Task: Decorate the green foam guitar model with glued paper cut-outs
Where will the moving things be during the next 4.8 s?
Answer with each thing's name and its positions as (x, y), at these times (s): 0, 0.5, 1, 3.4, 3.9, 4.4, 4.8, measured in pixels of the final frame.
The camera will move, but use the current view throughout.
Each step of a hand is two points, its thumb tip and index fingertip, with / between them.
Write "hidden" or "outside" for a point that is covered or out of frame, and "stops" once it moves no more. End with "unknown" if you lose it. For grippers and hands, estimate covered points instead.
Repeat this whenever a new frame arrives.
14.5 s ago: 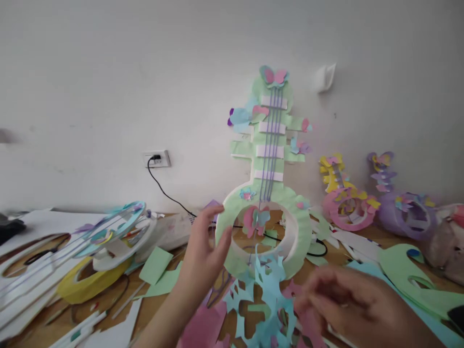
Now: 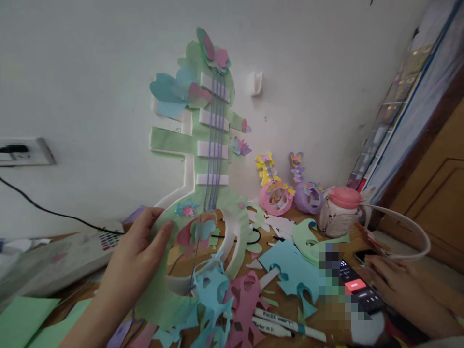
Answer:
green foam guitar model: (206, 186) (205, 186) (201, 188) hidden hidden (222, 190) (219, 189)
tiny paper cut-out: hidden hidden hidden (202, 232) (203, 235) (215, 229) (214, 228)
right hand: (365, 270)/(360, 270) (405, 294)/(386, 283) (271, 257)/(270, 265) (201, 234)/(203, 255) (206, 240)/(209, 259) (215, 233)/(214, 246) (214, 231)/(213, 239)

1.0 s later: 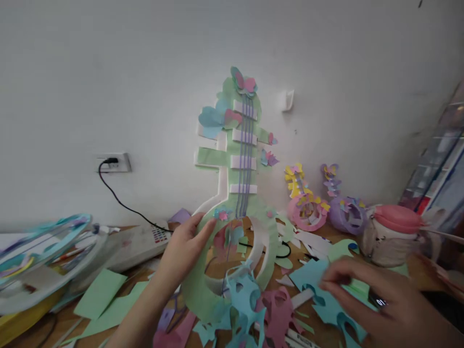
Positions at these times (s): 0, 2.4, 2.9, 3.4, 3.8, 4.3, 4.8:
green foam guitar model: (238, 196) hidden hidden (259, 199) (256, 198) (241, 193) (247, 193)
tiny paper cut-out: hidden (246, 235) (246, 238) (253, 234) (252, 233) (258, 224) (240, 226)
right hand: (309, 270)/(309, 279) (246, 236)/(247, 255) (249, 242)/(251, 261) (255, 237)/(252, 250) (253, 236)/(251, 243) (265, 229)/(259, 235) (242, 231)/(239, 230)

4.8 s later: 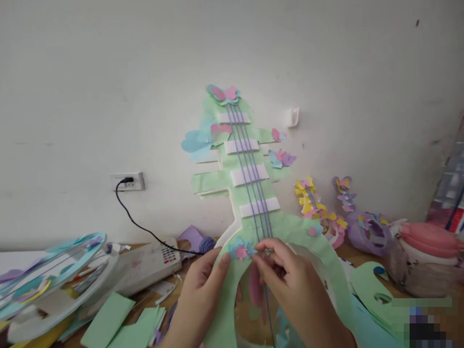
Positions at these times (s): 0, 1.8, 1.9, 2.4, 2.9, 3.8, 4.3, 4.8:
green foam guitar model: (259, 215) hidden (218, 206) (202, 193) (219, 199) (237, 188) stops
white hot glue gun: hidden (298, 257) (298, 257) (287, 249) (316, 209) (301, 241) stops
tiny paper cut-out: (253, 251) hidden (184, 223) (166, 226) (165, 223) (175, 249) (176, 254) (178, 250)
right hand: (255, 257)/(252, 256) (358, 332)/(364, 347) outside (290, 253)/(294, 256) (309, 214)/(305, 219) (286, 257)/(303, 274) (287, 258)/(298, 269) (293, 255)/(302, 279)

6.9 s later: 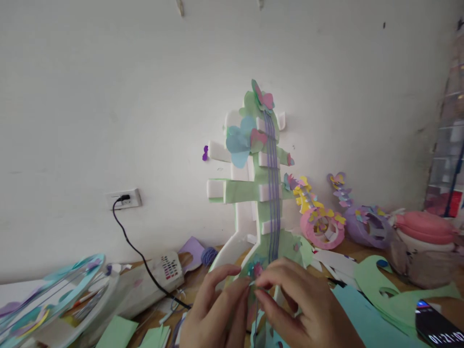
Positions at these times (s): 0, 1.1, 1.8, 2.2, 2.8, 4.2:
green foam guitar model: (262, 220) (263, 215) (263, 216) (263, 215) (261, 215) (239, 222)
tiny paper cut-out: (252, 283) (259, 272) (257, 272) (256, 270) (257, 268) hidden
left hand: (238, 293)/(250, 285) (244, 284)/(245, 285) (244, 286)/(246, 284) (244, 287)/(247, 287) (245, 283)/(245, 287) (230, 252)/(227, 260)
right hand: (265, 291)/(258, 290) (264, 275)/(263, 283) (262, 274)/(260, 284) (263, 273)/(261, 283) (267, 274)/(259, 272) (261, 277)/(253, 271)

